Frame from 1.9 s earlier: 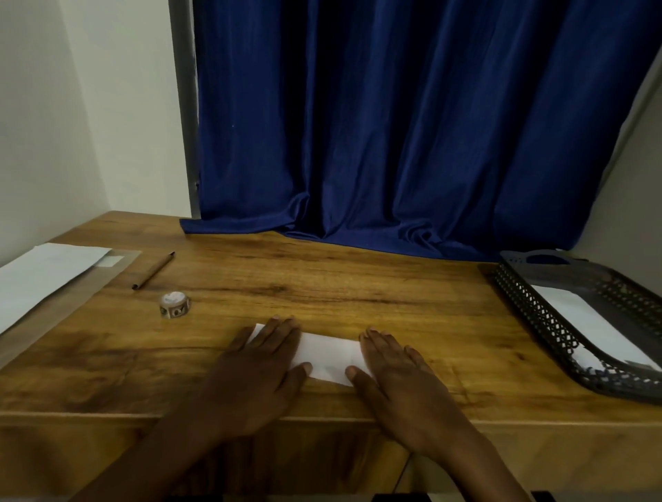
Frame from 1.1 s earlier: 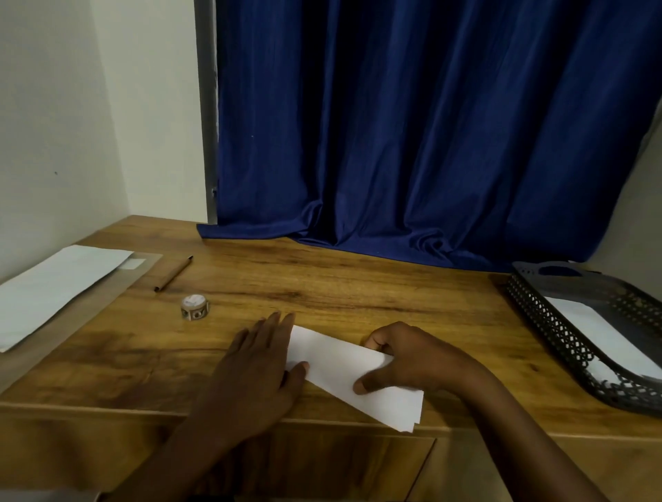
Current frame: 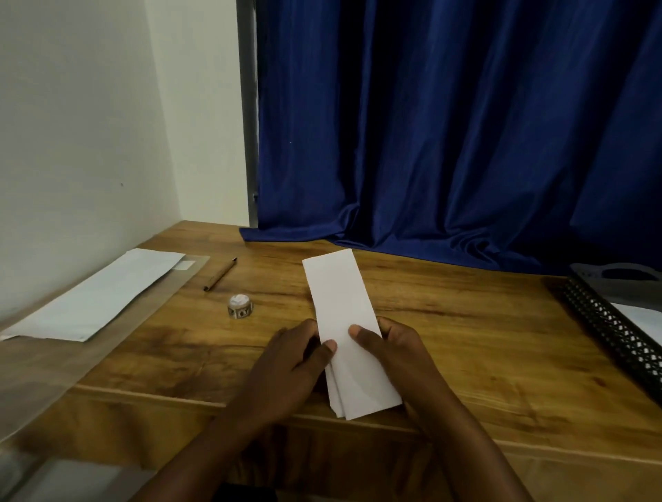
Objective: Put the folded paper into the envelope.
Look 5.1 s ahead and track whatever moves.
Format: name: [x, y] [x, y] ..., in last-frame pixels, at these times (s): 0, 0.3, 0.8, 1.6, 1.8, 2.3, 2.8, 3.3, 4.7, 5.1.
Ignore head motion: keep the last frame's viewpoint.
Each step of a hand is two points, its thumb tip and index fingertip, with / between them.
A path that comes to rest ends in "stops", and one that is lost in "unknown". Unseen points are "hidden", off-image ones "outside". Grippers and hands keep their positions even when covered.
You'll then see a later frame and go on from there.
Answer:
folded white paper: [350, 329] [355, 338] [362, 350] [371, 360] [369, 361] [373, 365] [465, 394] [459, 403] [462, 411] [459, 407]
white envelope: [103, 291] [103, 291] [103, 291] [121, 262] [105, 238] [249, 206] [408, 319] [425, 321] [394, 307] [394, 304]
left hand: [333, 339]/[331, 335] [333, 340]/[329, 352] [224, 274]/[221, 259] [115, 280]/[100, 293] [92, 243]/[83, 257] [225, 237]/[237, 241] [413, 383]/[396, 398] [424, 391]/[456, 298] [434, 393]/[458, 301] [437, 386]/[451, 299]
right hand: [354, 322]/[350, 323] [360, 322]/[352, 328] [362, 332]/[368, 323] [365, 341]/[383, 313] [362, 343]/[387, 287] [364, 335]/[354, 333] [442, 339]/[432, 352] [435, 336]/[431, 356] [430, 345]/[432, 362] [429, 340]/[435, 363]

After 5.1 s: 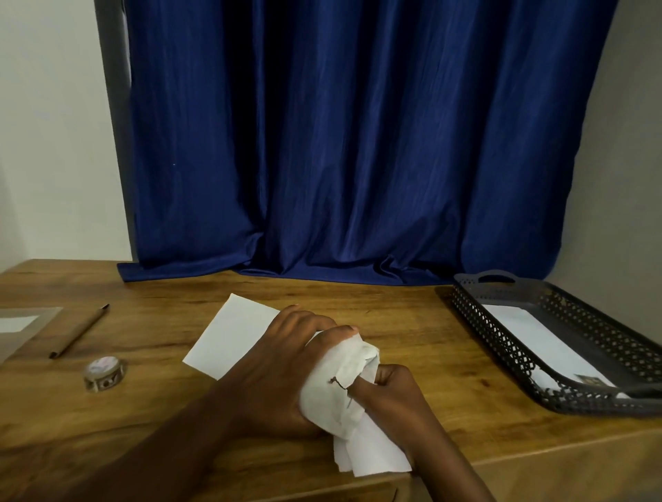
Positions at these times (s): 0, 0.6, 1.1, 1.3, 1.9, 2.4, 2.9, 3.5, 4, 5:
folded white paper: [368, 447] [432, 402] [419, 419] [422, 425] [419, 419] [371, 392] [367, 360] hidden hidden hidden
white envelope: [279, 360] [247, 343] [253, 344] [252, 344] [251, 342] [252, 344] [241, 339] [256, 344] [256, 346] [244, 372]
left hand: [346, 427]/[354, 328] [329, 393]/[324, 300] [333, 399]/[330, 305] [332, 400]/[332, 307] [330, 401]/[333, 307] [329, 410]/[340, 316] [323, 389]/[321, 298] [334, 397]/[335, 309] [340, 399]/[334, 305] [302, 369]/[303, 334]
right hand: [334, 378]/[343, 400] [423, 394]/[418, 352] [406, 395]/[399, 399] [399, 390]/[396, 395] [387, 385]/[385, 395] [343, 351]/[370, 333] [412, 369]/[416, 392] [330, 357]/[333, 375] [335, 354]/[335, 373] [308, 380]/[317, 345]

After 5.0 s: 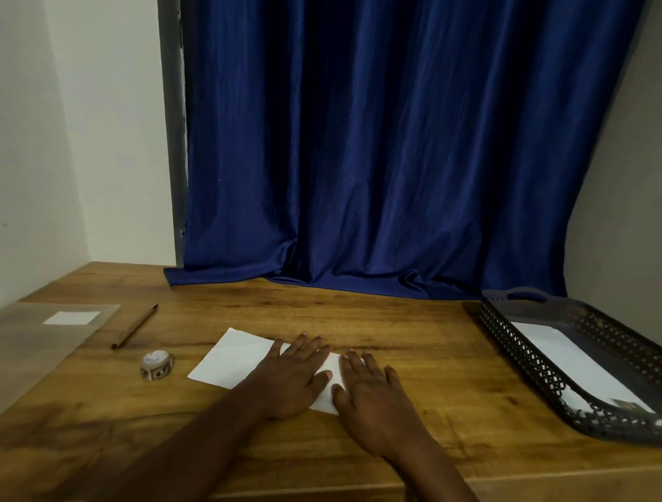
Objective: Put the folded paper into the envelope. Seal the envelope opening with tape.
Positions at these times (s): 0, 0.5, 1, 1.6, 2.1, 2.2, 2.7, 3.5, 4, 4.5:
white envelope: [277, 373] [299, 411] [290, 456] [302, 395] [295, 413] [294, 415] [285, 404] stops
small patterned tape roll: [156, 364] [156, 364] [156, 364] [155, 365] [155, 366] [155, 364] [301, 362] [312, 384] [318, 391] [313, 392]
left hand: [330, 374]/[331, 341] [276, 445]/[273, 368] outside/[236, 432] [209, 378]/[198, 338] [172, 377]/[164, 343] [172, 371]/[171, 353] [315, 374]/[304, 335] [308, 403]/[315, 361] [316, 409]/[323, 365] [323, 411]/[326, 375]
right hand: [335, 384]/[344, 352] [363, 412]/[361, 372] outside/[351, 419] [378, 373]/[375, 362] [369, 388]/[391, 352] [366, 395]/[377, 363] [354, 408]/[345, 389] [331, 388]/[320, 375] [342, 399]/[336, 396] [335, 395]/[332, 384]

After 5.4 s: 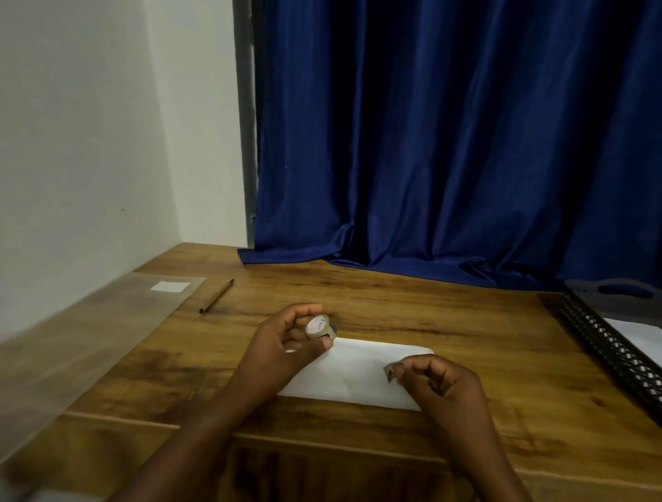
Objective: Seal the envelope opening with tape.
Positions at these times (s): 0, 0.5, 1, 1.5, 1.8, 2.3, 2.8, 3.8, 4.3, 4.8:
small patterned tape roll: [320, 329] [230, 335] stops
piece of patterned tape: [391, 372] [388, 374] [408, 357] [419, 349] [408, 356] [406, 356] stops
left hand: [328, 341]/[323, 309] [247, 343]/[237, 318] [395, 370]/[392, 340] [397, 379]/[393, 348] [398, 381]/[399, 348] [398, 382]/[409, 348] [397, 381]/[410, 355] [395, 382]/[410, 357] [397, 384]/[402, 361] [398, 384]/[401, 362]
right hand: [399, 369]/[392, 368] [394, 375]/[388, 375] [416, 358]/[409, 361] [419, 343]/[417, 347] [405, 353]/[403, 352] [403, 351]/[400, 352] [401, 355]/[398, 353] [395, 342]/[406, 328] stops

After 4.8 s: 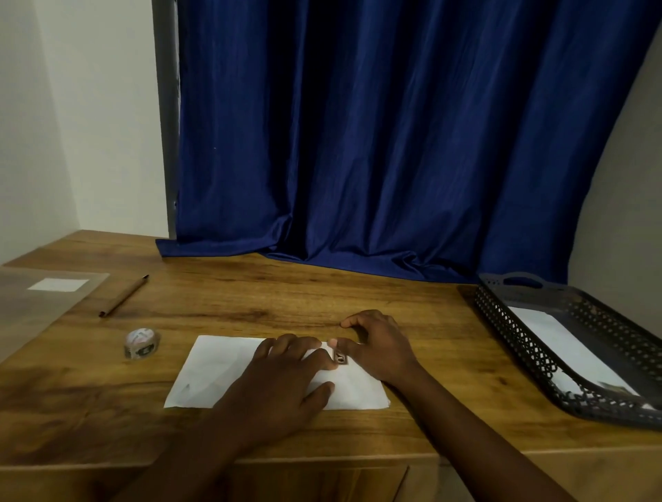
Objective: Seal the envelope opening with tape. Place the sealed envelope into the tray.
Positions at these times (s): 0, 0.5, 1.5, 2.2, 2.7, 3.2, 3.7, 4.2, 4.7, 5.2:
white envelope: [278, 374] [278, 373] [277, 374] [309, 378] [420, 324] [601, 279] [571, 339] [582, 350] [582, 350] hidden
piece of patterned tape: [340, 357] [340, 358] [339, 356] [372, 367] [472, 345] [632, 313] [596, 369] hidden hidden hidden
left hand: [333, 383]/[337, 359] [332, 384]/[335, 359] [337, 383]/[317, 321] [351, 401]/[339, 319] [344, 367]/[323, 304] [439, 381]/[419, 343] [434, 381]/[416, 343] [434, 378]/[419, 343] [299, 376]/[300, 341] [166, 356]/[166, 332]
right hand: [330, 340]/[341, 323] [332, 343]/[342, 324] [362, 334]/[355, 318] [338, 356]/[335, 352] [442, 317]/[442, 322] [614, 283]/[623, 297] [574, 349]/[601, 338] [526, 303]/[525, 309] [303, 370]/[302, 340] [271, 380]/[281, 344]

